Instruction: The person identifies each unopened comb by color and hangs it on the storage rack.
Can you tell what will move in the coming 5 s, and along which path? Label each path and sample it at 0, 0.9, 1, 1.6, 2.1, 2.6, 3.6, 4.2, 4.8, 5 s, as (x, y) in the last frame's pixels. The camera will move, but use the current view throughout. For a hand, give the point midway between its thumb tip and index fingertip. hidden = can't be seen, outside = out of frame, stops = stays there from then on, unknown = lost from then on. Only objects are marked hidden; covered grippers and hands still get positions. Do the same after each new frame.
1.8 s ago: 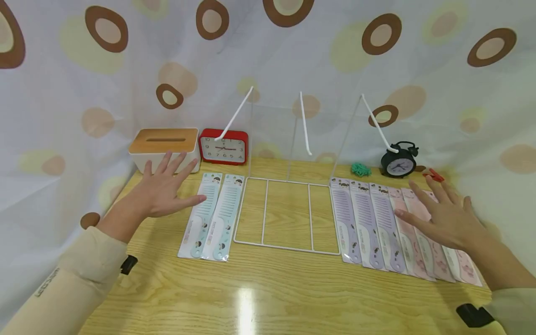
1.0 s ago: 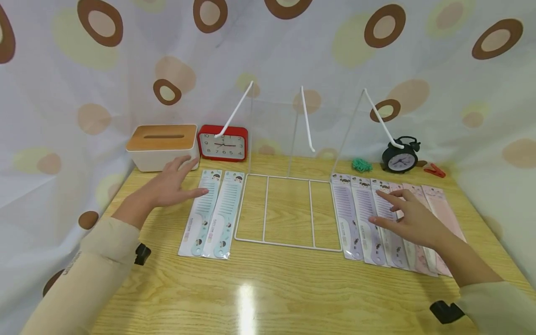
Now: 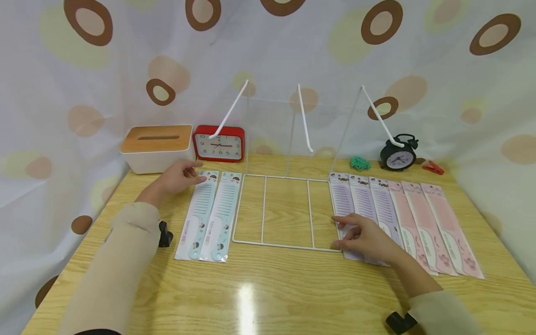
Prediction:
light blue packaged comb: (198, 214) (196, 218) (194, 225) (187, 234) (215, 203) (222, 190) (246, 138) (243, 135) stops
left hand: (214, 171) (215, 179) (212, 180) (204, 176) (202, 157) (218, 140) (243, 112) (240, 115) (227, 159) (227, 171)

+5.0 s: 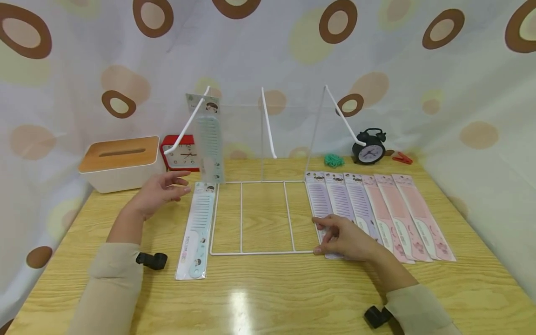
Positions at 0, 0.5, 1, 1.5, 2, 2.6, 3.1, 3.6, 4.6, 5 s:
light blue packaged comb: (198, 230) (198, 230) (196, 234) (188, 253) (147, 220) (169, 189) (202, 164) (206, 148) (203, 154) (203, 154)
left hand: (200, 181) (205, 188) (205, 193) (199, 190) (179, 184) (175, 146) (195, 143) (206, 149) (195, 170) (211, 225)
right hand: (318, 231) (318, 231) (316, 231) (317, 231) (317, 231) (317, 232) (317, 231) (317, 231) (319, 231) (325, 192)

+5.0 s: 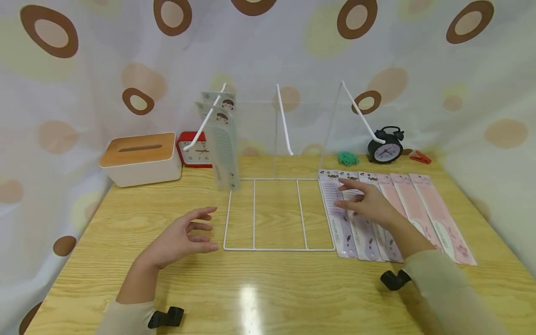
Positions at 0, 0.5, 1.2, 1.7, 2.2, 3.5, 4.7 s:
purple packaged comb: (337, 213) (337, 213) (337, 213) (336, 215) (329, 226) (281, 194) (272, 145)
left hand: (225, 221) (236, 232) stops
right hand: (340, 190) (333, 183) (335, 173) (345, 158) (353, 172) (301, 138) (298, 107)

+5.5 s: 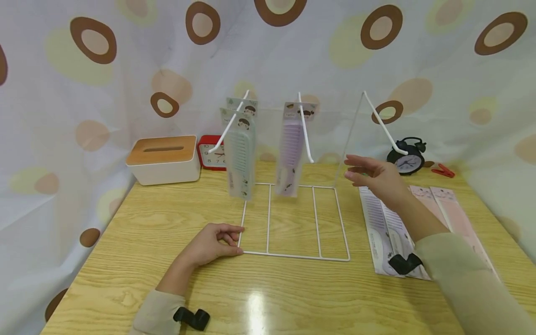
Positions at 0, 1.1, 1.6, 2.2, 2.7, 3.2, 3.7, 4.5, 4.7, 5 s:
purple packaged comb: (376, 227) (376, 227) (371, 230) (345, 216) (306, 201) (298, 201) (298, 171) (292, 161) stops
right hand: (349, 165) (364, 187) (372, 169) (365, 178) (327, 158) (319, 151) (322, 131) (330, 140) (337, 151) (353, 163)

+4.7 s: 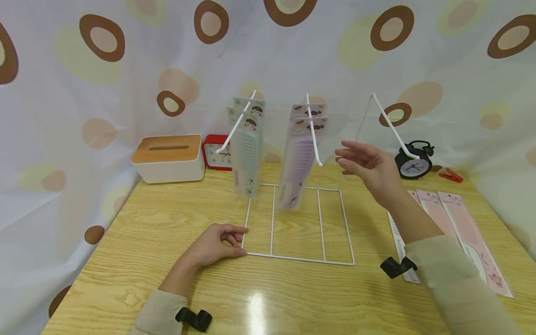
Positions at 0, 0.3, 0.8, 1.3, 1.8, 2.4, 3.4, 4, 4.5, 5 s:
purple packaged comb: (399, 237) (399, 237) (399, 237) (404, 233) (406, 239) (377, 231) (335, 240) (317, 222) (305, 191) (301, 180)
right hand: (344, 153) (360, 165) (379, 184) (386, 193) (387, 188) (402, 172) (345, 179) (327, 161) (327, 154) (329, 150)

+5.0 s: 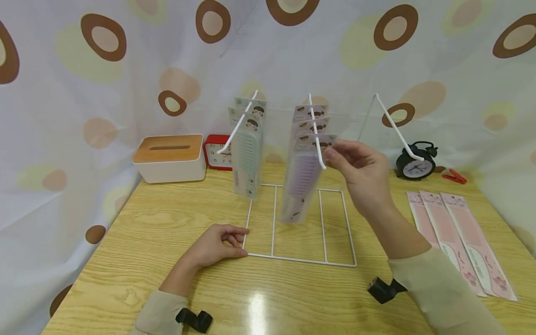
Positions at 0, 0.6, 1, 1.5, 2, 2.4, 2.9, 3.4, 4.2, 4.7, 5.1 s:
pink packaged comb: (425, 228) (425, 228) (425, 228) (425, 228) (430, 239) (428, 242) (422, 245) (424, 240) (411, 207) (388, 179) (376, 148)
right hand: (331, 150) (344, 168) (366, 180) (399, 188) (413, 192) (404, 196) (393, 199) (417, 178) (435, 152) (409, 131) (397, 112)

